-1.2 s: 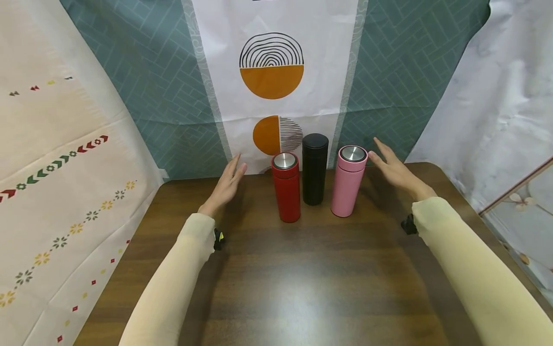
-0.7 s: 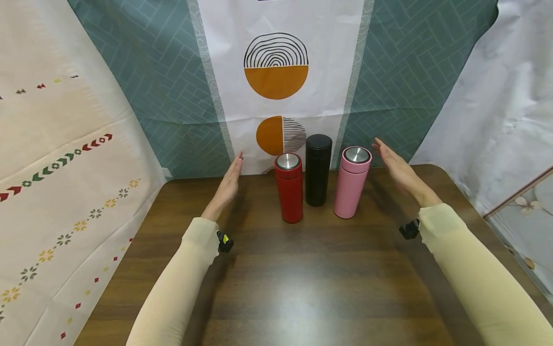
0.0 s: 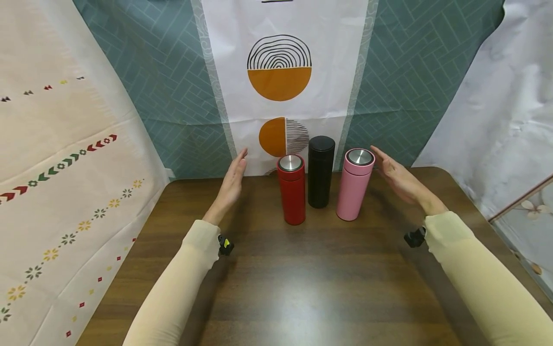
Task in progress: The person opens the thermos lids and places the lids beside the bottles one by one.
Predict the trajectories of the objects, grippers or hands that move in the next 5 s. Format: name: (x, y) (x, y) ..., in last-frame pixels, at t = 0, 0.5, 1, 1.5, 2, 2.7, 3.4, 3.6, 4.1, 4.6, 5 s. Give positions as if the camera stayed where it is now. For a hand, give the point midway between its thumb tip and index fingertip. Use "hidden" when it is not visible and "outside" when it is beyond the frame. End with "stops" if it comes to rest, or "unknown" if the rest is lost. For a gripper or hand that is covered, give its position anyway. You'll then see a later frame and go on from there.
pink thermos bottle: (352, 194) (352, 194) (352, 194) (353, 194) (353, 194) (352, 195) (346, 198) (342, 200) (330, 207) (317, 220) (309, 231)
pink thermos lid with steel top: (359, 161) (359, 161) (359, 161) (359, 161) (359, 161) (360, 161) (353, 162) (349, 164) (333, 172) (318, 183) (309, 196)
left hand: (242, 156) (245, 153) (246, 156) (250, 156) (253, 157) (261, 157) (263, 154) (265, 152) (270, 151) (277, 154) (285, 166)
right hand: (374, 151) (367, 162) (359, 172) (354, 179) (350, 183) (348, 184) (342, 187) (337, 189) (324, 196) (309, 208) (300, 221)

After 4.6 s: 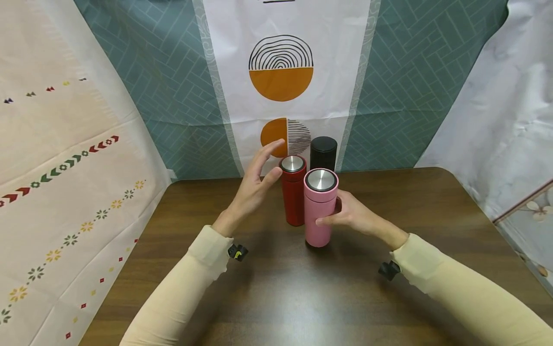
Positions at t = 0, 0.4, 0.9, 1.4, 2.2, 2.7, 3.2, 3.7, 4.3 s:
pink thermos bottle: (319, 221) (311, 232) (308, 241) (307, 244) stops
pink thermos lid with steel top: (321, 184) (311, 196) (308, 205) (307, 208) stops
left hand: (279, 154) (287, 166) (298, 184) (309, 198) (314, 210) (312, 211) stops
right hand: (311, 209) (303, 221) (299, 229) (299, 232) stops

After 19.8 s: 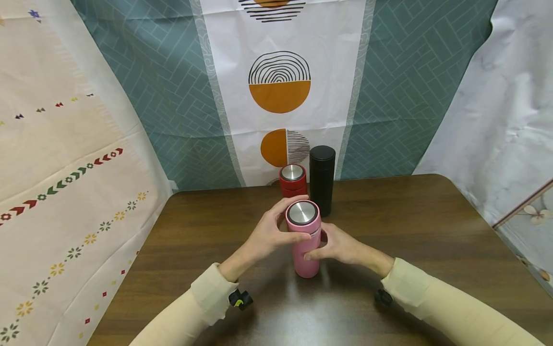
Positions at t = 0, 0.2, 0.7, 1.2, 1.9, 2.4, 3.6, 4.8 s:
pink thermos bottle: (307, 254) (307, 254) (307, 254) (307, 253) (307, 253) (306, 252) (307, 249) (323, 231)
pink thermos lid with steel top: (302, 215) (302, 217) (302, 215) (302, 214) (295, 208) (283, 204) (272, 209) (289, 210)
left hand: (306, 216) (303, 217) (302, 215) (302, 214) (296, 206) (282, 200) (266, 206) (281, 212)
right hand: (298, 244) (298, 244) (298, 243) (298, 242) (297, 243) (298, 243) (299, 238) (317, 218)

